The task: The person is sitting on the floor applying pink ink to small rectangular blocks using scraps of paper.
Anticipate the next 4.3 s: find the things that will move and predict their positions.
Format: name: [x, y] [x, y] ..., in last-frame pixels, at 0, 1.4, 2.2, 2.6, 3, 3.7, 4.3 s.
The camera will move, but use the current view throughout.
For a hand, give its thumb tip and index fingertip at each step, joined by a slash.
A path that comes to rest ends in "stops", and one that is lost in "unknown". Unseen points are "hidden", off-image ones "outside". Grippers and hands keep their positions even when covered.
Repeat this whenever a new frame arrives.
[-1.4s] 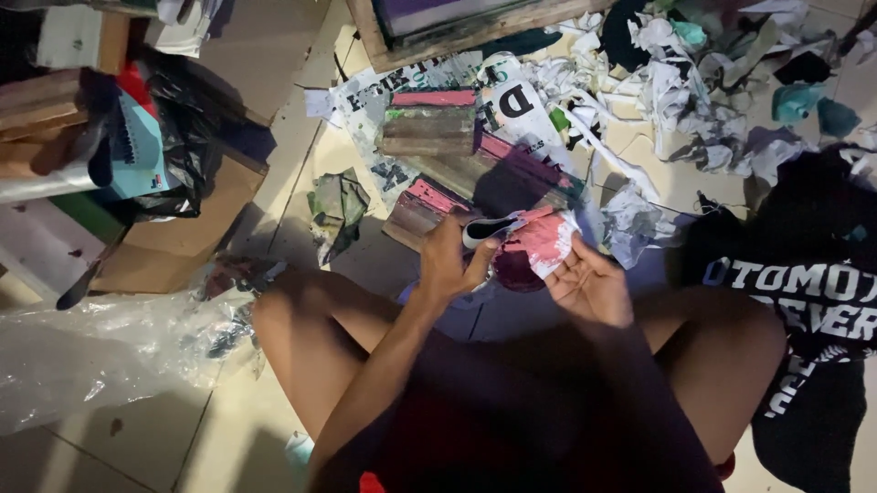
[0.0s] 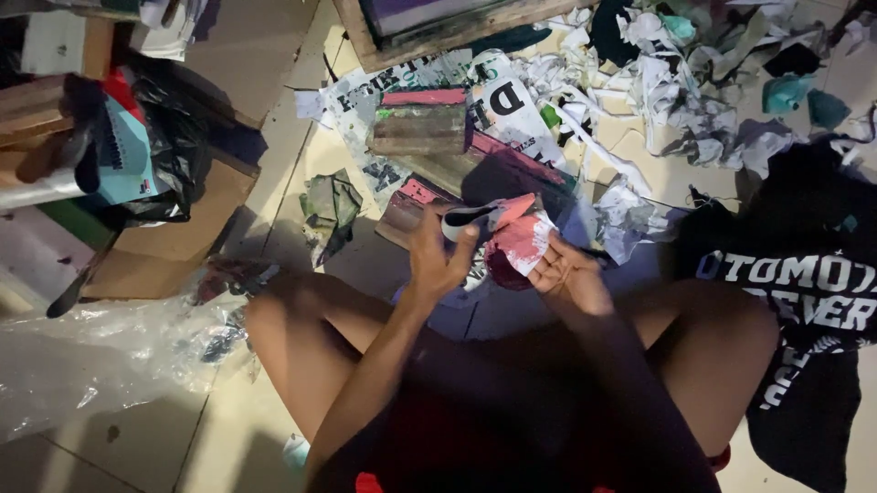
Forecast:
metal-handled squeegee with pink blade: [482, 219] [462, 210] [481, 218] [488, 219] [491, 221] [495, 224] [472, 207]
left hand: [473, 223]/[457, 216] [439, 212]/[431, 203] [468, 229]/[455, 216] [480, 228]/[465, 214] [487, 233]/[469, 217] [493, 232]/[482, 216] [455, 209]/[444, 198]
right hand: [551, 237]/[544, 238] [544, 242]/[545, 251] [533, 234]/[534, 245] [544, 239]/[538, 244] [552, 237]/[545, 238] [568, 231]/[553, 224] [549, 247]/[547, 256]

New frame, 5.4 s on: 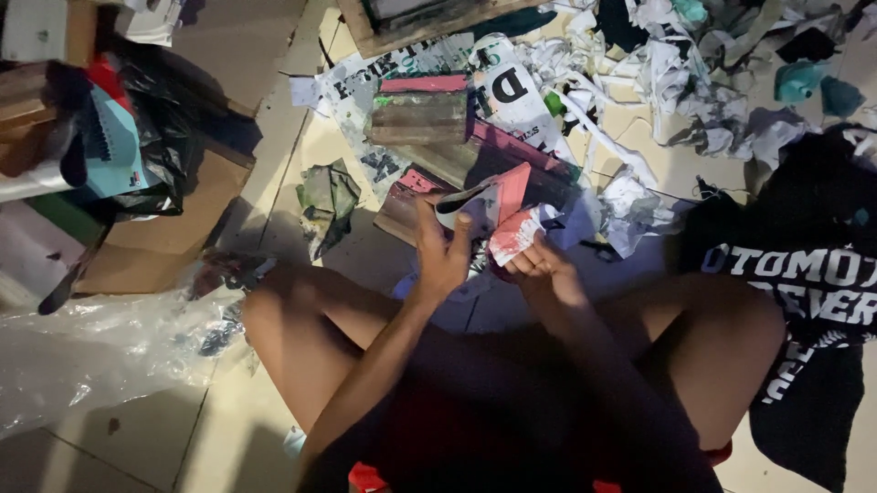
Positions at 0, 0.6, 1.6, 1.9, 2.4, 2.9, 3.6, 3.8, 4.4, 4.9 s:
metal-handled squeegee with pink blade: [482, 204] [491, 206] [496, 207] [499, 208] [487, 203] [479, 198] [498, 212] [505, 217] stops
pink-stained white scrap: [518, 236] [518, 237] [530, 229] [539, 223] [566, 213] [541, 221] [558, 216] [545, 222] [553, 214] [553, 211]
left hand: [461, 214]/[445, 191] [477, 214]/[463, 206] [481, 211]/[470, 208] [490, 216]/[476, 209] [476, 205]/[463, 201] [462, 203]/[446, 187] [507, 238]/[476, 218] [519, 241]/[484, 231] stops
right hand: [533, 239]/[537, 252] [531, 235]/[536, 254] [551, 222]/[538, 223] [565, 218]/[552, 216] [594, 214]/[576, 204] [558, 226]/[562, 247] [582, 231]/[575, 252] [574, 235]/[561, 237] [566, 230]/[565, 223] [564, 238]/[564, 237]

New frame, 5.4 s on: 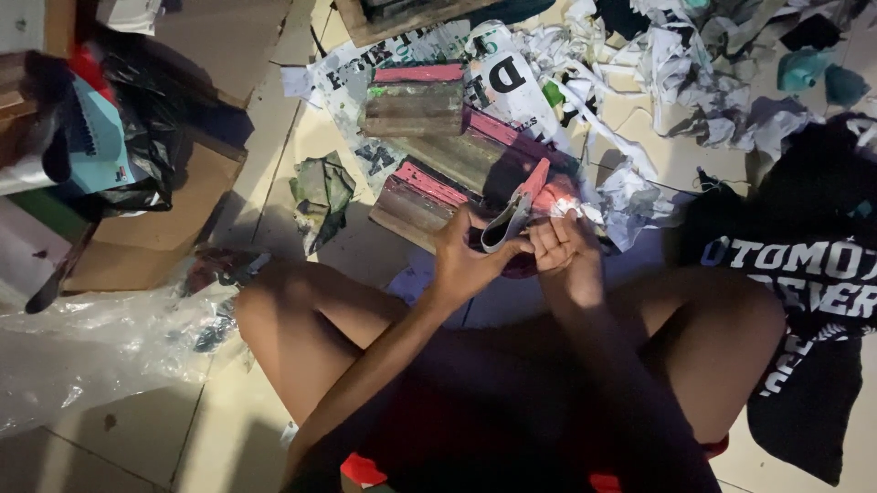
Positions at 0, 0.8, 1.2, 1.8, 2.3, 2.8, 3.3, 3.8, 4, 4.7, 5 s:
metal-handled squeegee with pink blade: [514, 214] [519, 217] [521, 219] [488, 201] [480, 198] [481, 203] [480, 210] [488, 212] [485, 207] [491, 212] [495, 217]
pink-stained white scrap: [556, 200] [560, 196] [566, 194] [586, 187] [558, 206] [549, 211] [539, 217] [538, 206] [557, 200] [547, 207] [542, 209]
left hand: [526, 239]/[486, 230] [534, 247]/[491, 233] [540, 247]/[495, 238] [476, 199]/[454, 208] [439, 182]/[441, 198] [461, 188]/[446, 199] [465, 201]/[448, 205] [480, 205]/[452, 207] [473, 195]/[453, 202] [485, 204]/[455, 207] [491, 210]/[459, 210]
right hand: [565, 222]/[566, 225] [568, 215]/[569, 221] [578, 215]/[577, 222] [613, 202]/[602, 191] [577, 204]/[575, 197] [557, 213]/[550, 209] [541, 220]/[531, 220] [546, 216]/[546, 204] [577, 206]/[577, 194] [551, 200]/[557, 194] [535, 206]/[544, 196]

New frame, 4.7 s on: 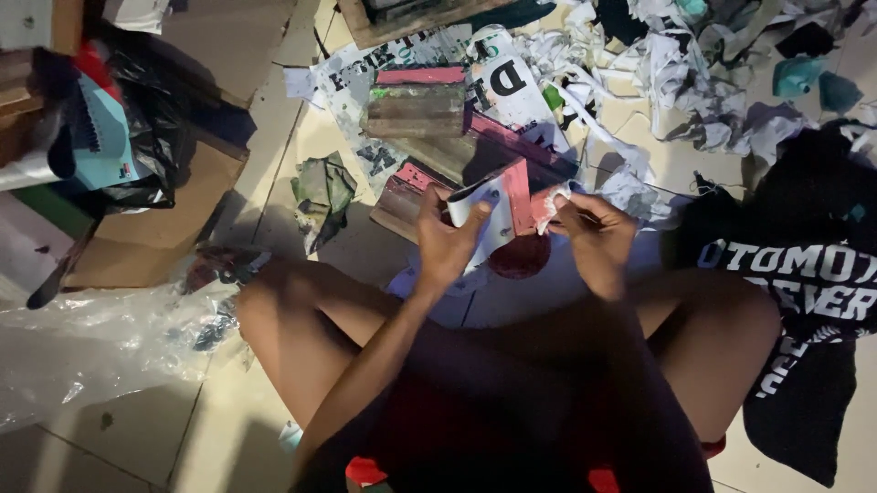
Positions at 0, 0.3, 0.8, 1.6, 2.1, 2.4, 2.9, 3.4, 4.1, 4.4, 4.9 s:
pink-stained white scrap: [550, 205] [544, 208] [545, 194] [542, 201] [539, 204] [538, 205] [536, 206] [531, 209] [554, 203] [566, 200] [540, 206]
left hand: [488, 202]/[458, 205] [494, 208]/[462, 208] [501, 214]/[464, 210] [511, 225]/[476, 216] [515, 234]/[479, 222] [516, 237]/[481, 222] [515, 237]/[476, 224] [514, 228]/[477, 218] [500, 213]/[470, 206] [497, 210]/[466, 205] [503, 216]/[470, 210]
right hand: [553, 199]/[559, 193] [538, 204]/[546, 195] [542, 196]/[547, 185] [545, 188]/[550, 180] [544, 196]/[548, 184] [543, 197]/[545, 184] [542, 201]/[542, 188] [529, 207]/[527, 196] [568, 193]/[572, 179] [583, 188]/[590, 174] [544, 195]/[547, 184]

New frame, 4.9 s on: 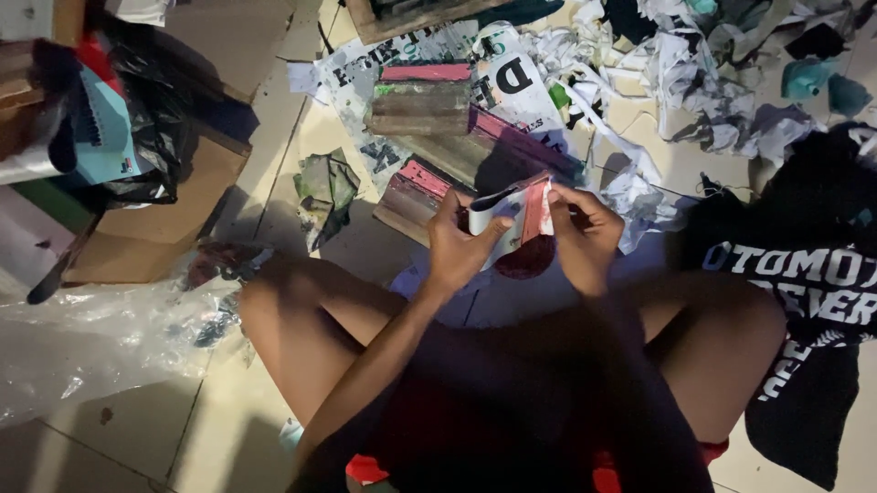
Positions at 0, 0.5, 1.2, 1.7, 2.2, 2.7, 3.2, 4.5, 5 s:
metal-handled squeegee with pink blade: [510, 218] [509, 218] [507, 214] [505, 217] [506, 225] [496, 229] [496, 220] [501, 226] [505, 230]
left hand: [508, 216]/[475, 209] [509, 221]/[475, 213] [516, 228]/[479, 217] [503, 205]/[473, 203] [508, 210]/[477, 206] [494, 213]/[466, 211] [490, 199]/[464, 203] [506, 208]/[475, 206] [509, 210]/[479, 208]
right hand: [550, 195]/[554, 184] [552, 194]/[554, 183] [540, 204]/[538, 192] [561, 196]/[560, 184] [544, 196]/[543, 185] [541, 211]/[524, 207] [540, 209]/[534, 204] [542, 217]/[532, 211] [547, 204]/[540, 197]

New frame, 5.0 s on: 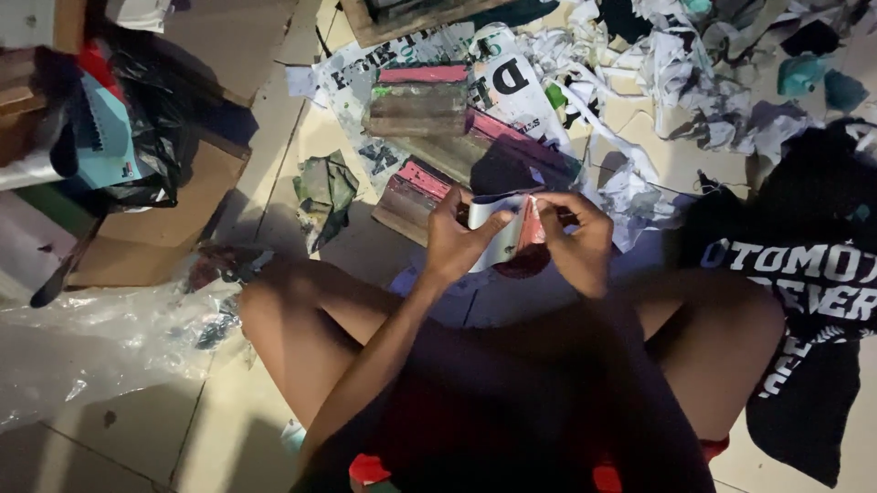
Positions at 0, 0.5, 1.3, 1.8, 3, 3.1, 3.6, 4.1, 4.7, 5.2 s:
metal-handled squeegee with pink blade: [502, 229] [496, 221] [489, 210] [485, 218] [494, 227] [495, 225] [495, 226] [495, 228] [493, 227] [481, 220]
pink-stained white scrap: [533, 219] [530, 207] [570, 201] [534, 212] [530, 210] [526, 209] [525, 210] [529, 208] [527, 198] [513, 223]
left hand: [505, 209]/[476, 208] [494, 203]/[467, 203] [479, 187]/[456, 193] [483, 188]/[461, 197] [493, 193]/[469, 199] [493, 196]/[469, 202] [489, 200]/[469, 205] [489, 200]/[469, 206] [490, 203]/[464, 208] [471, 194]/[454, 204]
right hand: [543, 203]/[536, 195] [531, 223]/[522, 218] [597, 188]/[598, 183] [572, 199]/[553, 203] [552, 231]/[541, 201] [548, 224]/[536, 197] [526, 216]/[530, 193] [525, 215]/[533, 195] [539, 202]/[530, 186] [525, 237]/[511, 223]

